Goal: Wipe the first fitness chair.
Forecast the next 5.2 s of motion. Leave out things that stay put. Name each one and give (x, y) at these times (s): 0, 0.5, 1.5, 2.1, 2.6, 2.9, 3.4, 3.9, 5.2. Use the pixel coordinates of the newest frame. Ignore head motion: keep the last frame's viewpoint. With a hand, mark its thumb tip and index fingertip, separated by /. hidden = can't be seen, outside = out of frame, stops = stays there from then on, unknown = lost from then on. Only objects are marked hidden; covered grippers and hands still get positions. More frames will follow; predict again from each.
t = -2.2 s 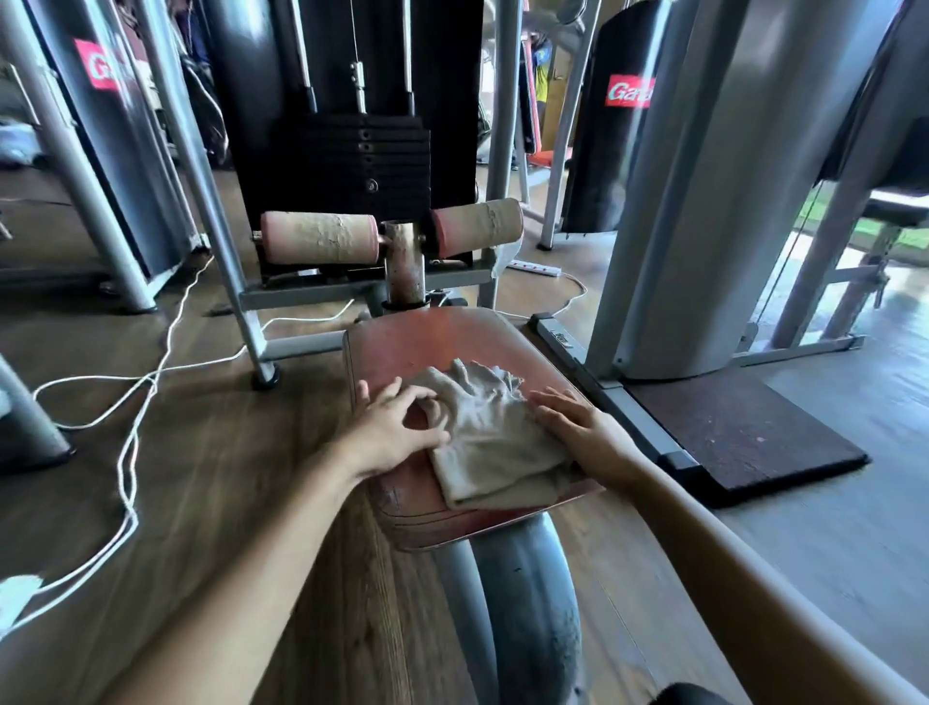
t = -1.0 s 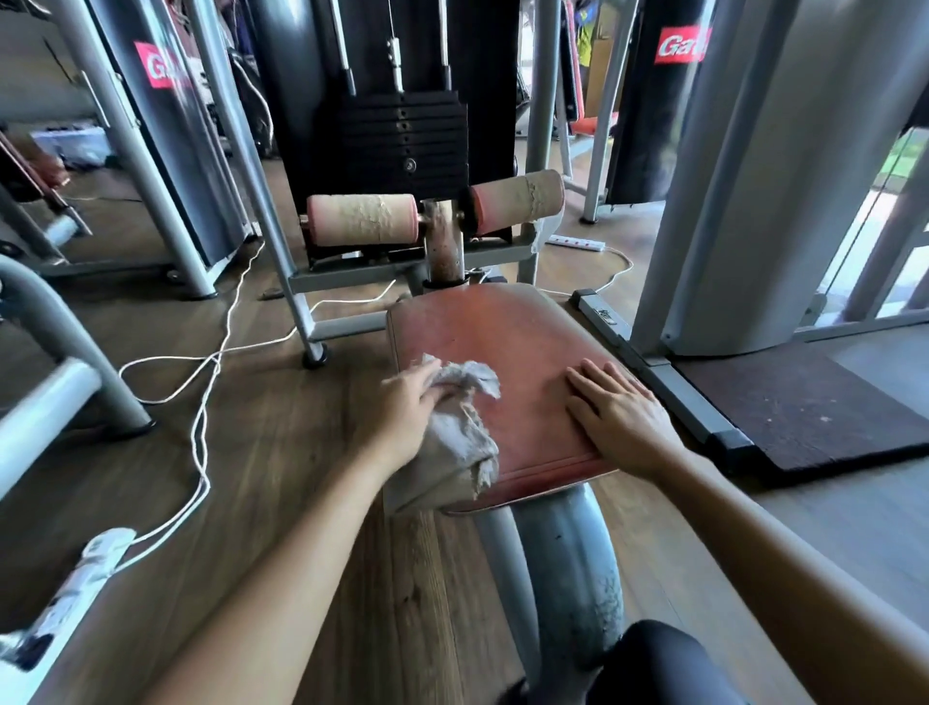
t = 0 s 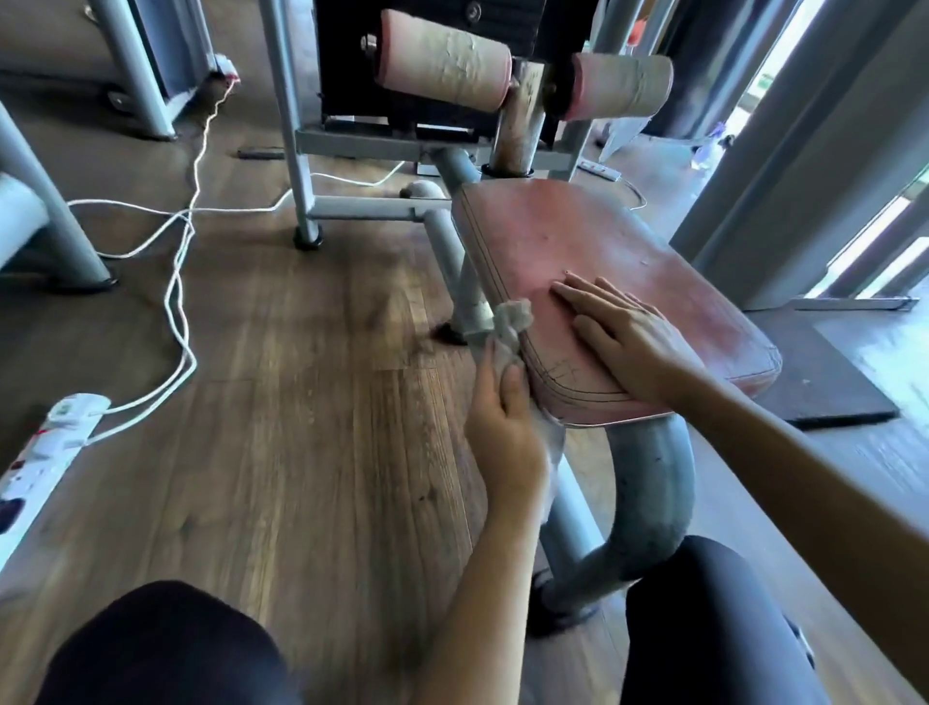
light grey cleaning cloth: (520, 371) (509, 332) (519, 360) (474, 274) (471, 243) (482, 281) (508, 351) (449, 248) (473, 292)
left hand: (505, 372)/(493, 338) (502, 338)/(509, 323) (508, 344)/(514, 327) (464, 253)/(459, 245) (463, 257)/(458, 252) (478, 280)/(471, 268) (498, 311)/(499, 278) (454, 195)/(449, 190) (465, 250)/(455, 235)
right hand: (579, 318)/(553, 282) (578, 314)/(552, 280) (576, 315)/(550, 282) (548, 259)/(528, 226) (550, 256)/(527, 223) (548, 257)/(528, 224) (543, 253)/(528, 231) (531, 222)/(522, 193) (532, 222)/(525, 192)

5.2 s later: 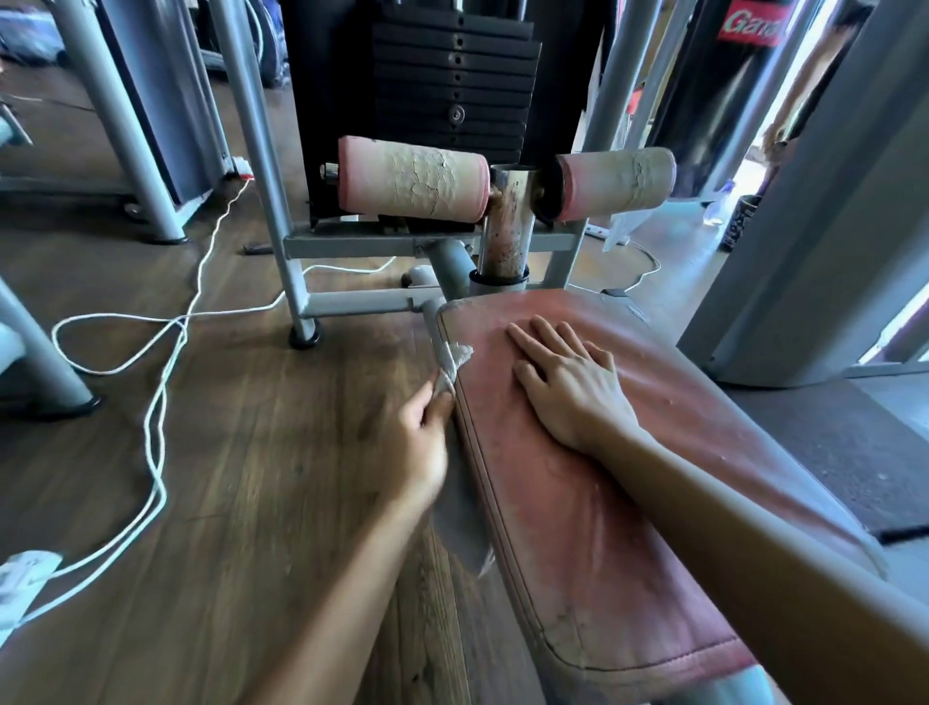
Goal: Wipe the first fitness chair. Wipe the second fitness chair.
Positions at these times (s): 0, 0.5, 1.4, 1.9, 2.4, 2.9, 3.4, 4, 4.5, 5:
light grey cleaning cloth: (456, 443) (469, 497) (620, 446) (708, 503) (684, 458) (769, 280) hidden hidden hidden hidden
left hand: (443, 395)/(433, 373) (471, 419)/(468, 378) (631, 470)/(609, 411) (597, 463)/(597, 427) (542, 446)/(549, 415) (487, 251)/(510, 246) unknown
right hand: (521, 360)/(512, 320) (595, 457)/(583, 398) (703, 465)/(675, 399) (752, 529)/(730, 472) (658, 474)/(653, 431) (772, 293)/(819, 319) unknown

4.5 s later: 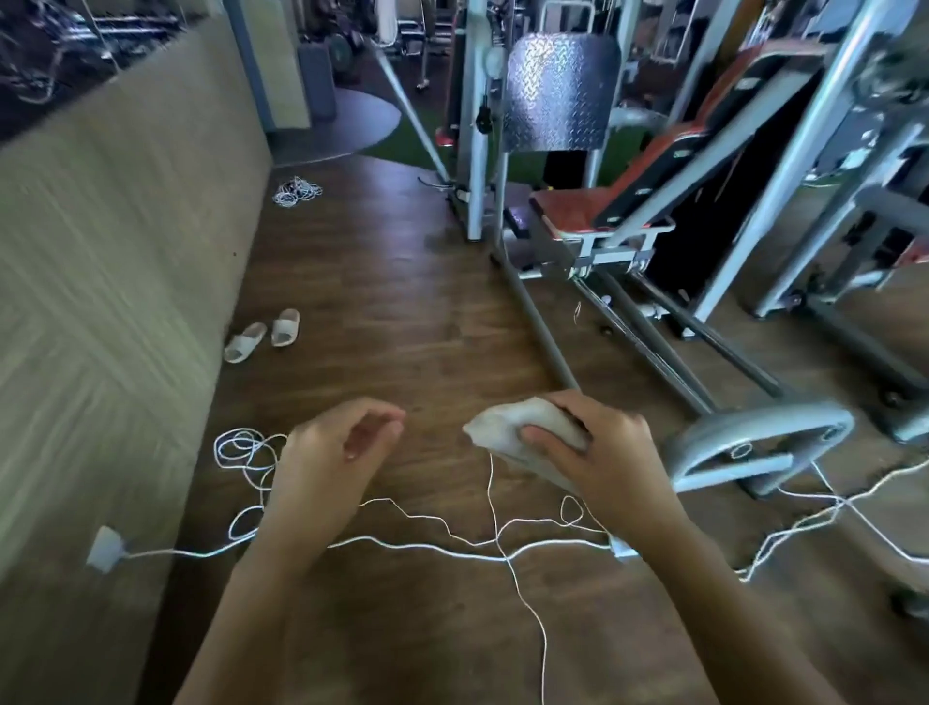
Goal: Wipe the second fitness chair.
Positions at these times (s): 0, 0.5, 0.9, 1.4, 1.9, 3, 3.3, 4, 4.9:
light grey cleaning cloth: (525, 435) (497, 234) (490, 160) (489, 99) (526, 92) (551, 189) (543, 195) (565, 198) (564, 202)
left hand: (398, 430)/(407, 425) (426, 226)/(432, 223) (437, 158)/(442, 157) (451, 91)/(455, 92) (502, 78)/(505, 79) (547, 186)/(551, 189) (544, 190)/(550, 191) (557, 187)/(561, 189) (558, 189)/(564, 189)
right hand: (527, 438)/(532, 420) (498, 229)/(499, 222) (491, 157)/(492, 151) (488, 99)/(490, 96) (527, 90)/(529, 90) (546, 189)/(551, 189) (532, 193)/(536, 192) (557, 198)/(564, 194) (557, 201)/(563, 201)

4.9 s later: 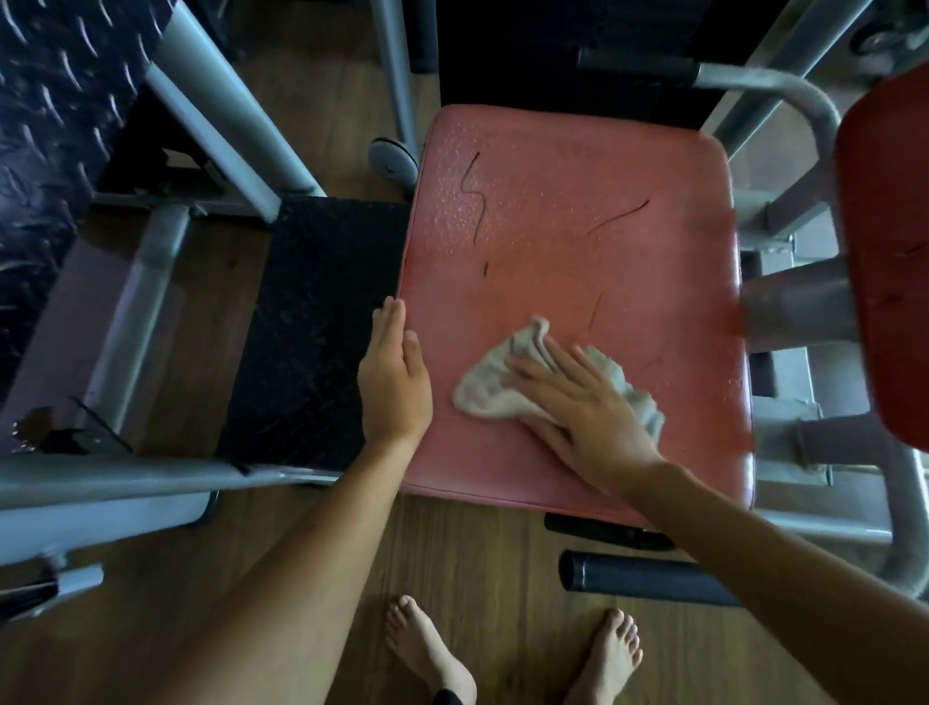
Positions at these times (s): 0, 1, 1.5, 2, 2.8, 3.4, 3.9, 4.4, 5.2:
light grey cleaning cloth: (544, 378) (625, 362) (671, 374) (695, 330) (647, 191) (652, 348) (553, 402) (493, 463) (505, 502)
left hand: (404, 333)/(393, 300) (467, 340)/(417, 308) (466, 341)/(420, 307) (487, 348)/(459, 306) (535, 351)/(532, 305) (532, 357)/(530, 313) (433, 383)/(457, 344) (429, 392)/(452, 356) (413, 411)/(441, 380)
right hand: (530, 404)/(513, 367) (610, 383)/(594, 344) (658, 401)/(649, 360) (666, 354)/(671, 309) (631, 202)/(615, 170) (625, 351)/(630, 316) (525, 397)/(553, 360) (459, 462)/(474, 430) (492, 508)/(507, 504)

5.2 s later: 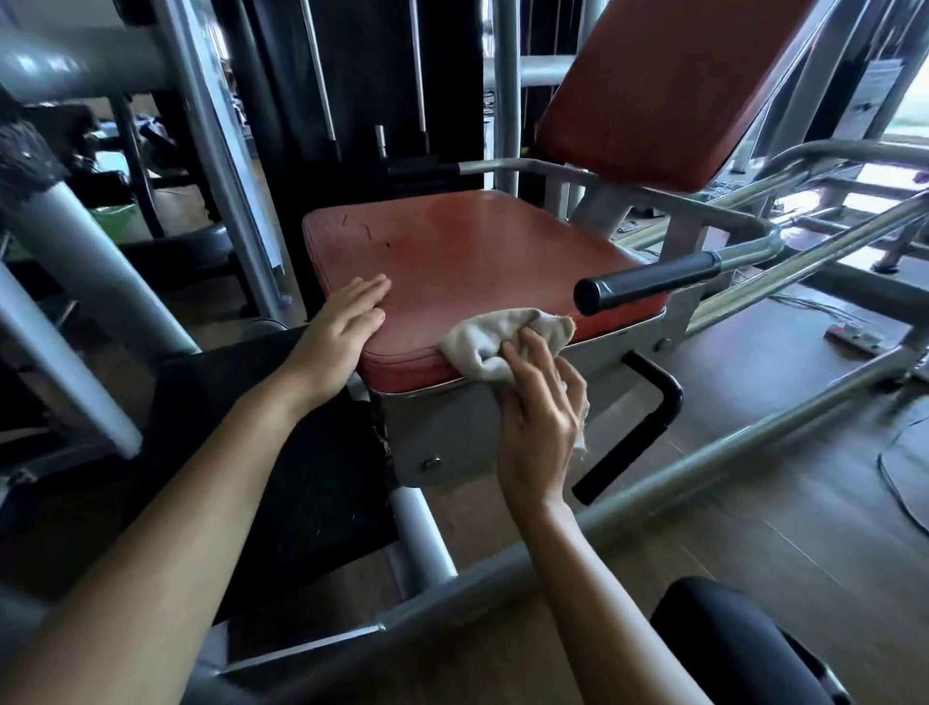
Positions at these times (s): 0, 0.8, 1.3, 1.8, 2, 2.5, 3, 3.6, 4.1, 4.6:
light grey cleaning cloth: (508, 352) (523, 359) (468, 389) (482, 380) (533, 372) (512, 402) (459, 408) (507, 380) (459, 316) (439, 301)
left hand: (379, 308)/(392, 279) (366, 307)/(394, 281) (365, 306)/(393, 284) (366, 305)/(393, 283) (364, 306)/(393, 285) (363, 307)/(393, 286) (365, 312)/(393, 287) (367, 311)/(394, 289) (365, 309)/(394, 283) (389, 289)/(391, 283)
right hand: (503, 379)/(511, 350) (512, 365)/(520, 349) (485, 325)/(471, 309) (478, 371)/(489, 337) (505, 365)/(530, 336) (475, 370)/(477, 366) (450, 375)/(450, 375) (534, 344)/(533, 349) (470, 235)/(475, 237) (435, 307)/(450, 265)

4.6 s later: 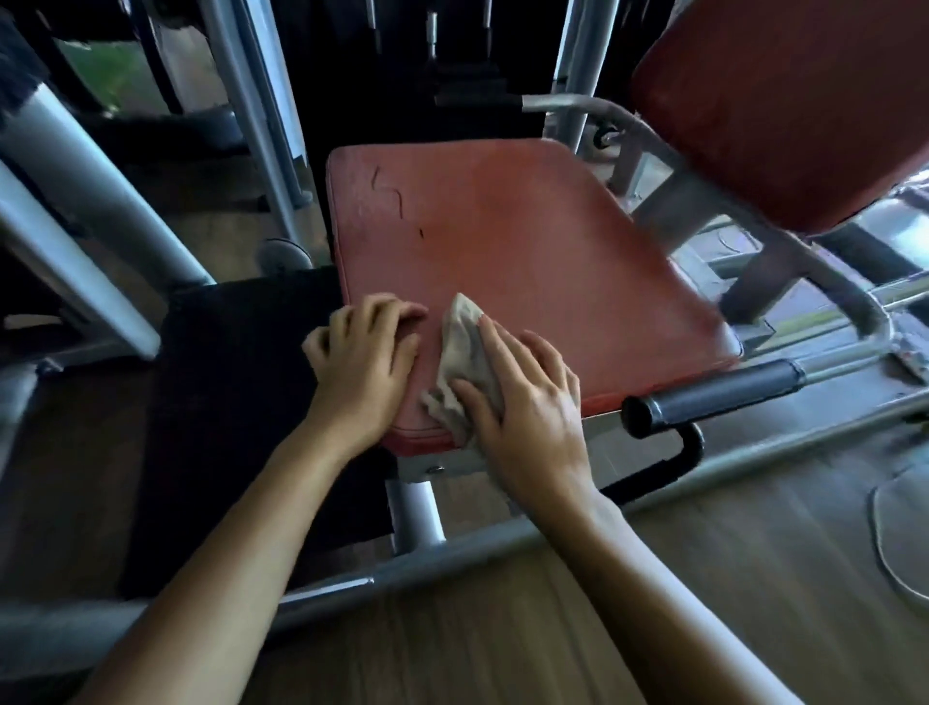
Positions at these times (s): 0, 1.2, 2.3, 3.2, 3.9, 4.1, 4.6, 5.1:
light grey cleaning cloth: (467, 366) (642, 268) (642, 262) (619, 231) (600, 216) (615, 230) (578, 192) (572, 178)
left hand: (414, 332)/(418, 310) (537, 279)/(513, 265) (538, 282)/(515, 261) (544, 238)/(527, 210) (543, 239)/(528, 211) (546, 234)/(530, 207) (523, 196)/(512, 173) (524, 191)/(509, 169)
right hand: (462, 380)/(487, 318) (651, 249)/(648, 264) (644, 248)/(660, 238) (619, 226)/(629, 206) (600, 204)/(614, 194) (615, 225)/(626, 203) (584, 175)/(593, 180) (572, 171)/(588, 154)

